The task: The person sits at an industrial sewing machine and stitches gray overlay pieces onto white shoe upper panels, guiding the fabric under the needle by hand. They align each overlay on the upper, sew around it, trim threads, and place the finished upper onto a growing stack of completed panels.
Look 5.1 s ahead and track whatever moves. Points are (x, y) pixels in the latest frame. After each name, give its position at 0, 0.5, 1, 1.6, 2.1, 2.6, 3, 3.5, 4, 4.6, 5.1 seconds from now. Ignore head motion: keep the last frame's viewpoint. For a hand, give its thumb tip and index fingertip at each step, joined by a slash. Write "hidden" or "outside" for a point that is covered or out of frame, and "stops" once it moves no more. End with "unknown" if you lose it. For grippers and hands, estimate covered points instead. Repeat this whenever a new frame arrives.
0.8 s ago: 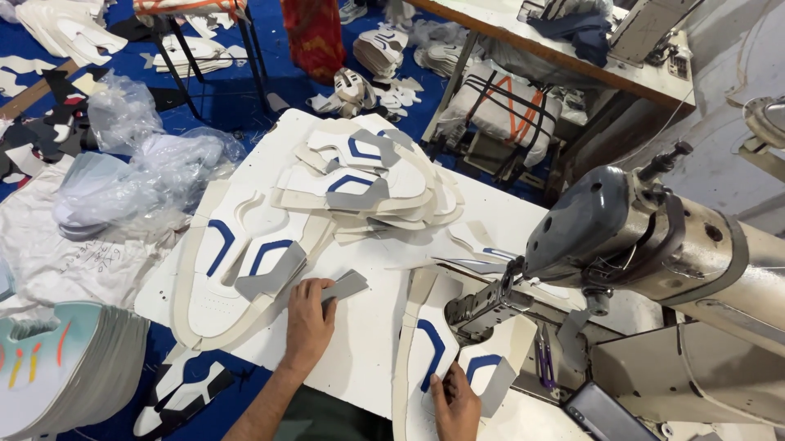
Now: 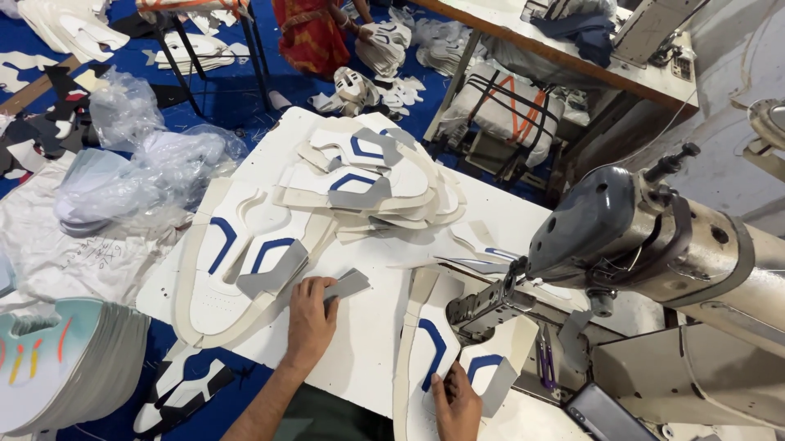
white shoe upper with blue stripes: (456, 356) (457, 356) (457, 357) (458, 356) (460, 346) (465, 339) (468, 338) (467, 345) (457, 347) (458, 345) (450, 344)
gray overlay piece: (345, 287) (345, 287) (345, 287) (345, 287) (345, 287) (345, 287) (345, 287) (345, 287) (345, 287) (339, 277) (355, 322)
left hand: (338, 301)/(333, 283) (338, 301)/(333, 283) (338, 301)/(333, 283) (339, 301)/(333, 283) (339, 300)/(334, 282) (340, 298)/(331, 277) (269, 268)/(224, 241) (274, 263)/(233, 241) (328, 293)/(311, 271) (331, 294)/(324, 279) (354, 335)/(347, 317)
right hand: (437, 374)/(449, 361) (437, 373)/(449, 362) (438, 373)/(449, 361) (437, 375)/(448, 361) (438, 368)/(452, 354) (441, 361)/(455, 348) (449, 361)/(459, 346) (446, 367)/(461, 353) (440, 367)/(452, 352) (442, 368)/(457, 348) (442, 372)/(447, 344)

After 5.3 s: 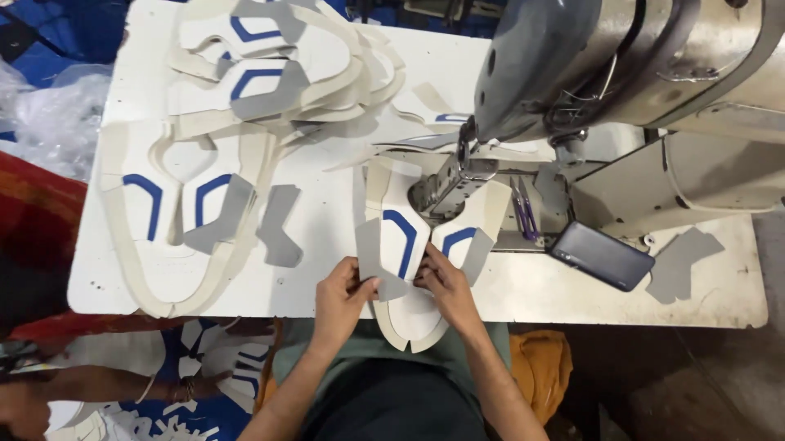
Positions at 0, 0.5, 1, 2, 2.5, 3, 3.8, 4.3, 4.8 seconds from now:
white shoe upper with blue stripes: (427, 245) (430, 242) (430, 241) (438, 263) (455, 249) (456, 242) (444, 226) (449, 239) (438, 267)
gray overlay piece: (374, 262) (380, 255) (382, 254) (397, 275) (420, 276) (418, 263) (414, 245) (416, 249) (401, 280)
left hand: (377, 280)/(372, 270) (384, 271)/(377, 262) (370, 272)/(362, 260) (400, 253)/(397, 252) (414, 249)/(412, 252) (165, 277)/(186, 268) outside outside (388, 272)/(373, 239)
right hand: (425, 270)/(423, 240) (424, 271)/(427, 239) (411, 279)/(427, 241) (428, 303)/(447, 267) (448, 291)/(462, 257) (456, 297)/(471, 265) (436, 277)/(454, 240) (442, 278)/(461, 247) (435, 307)/(448, 272)

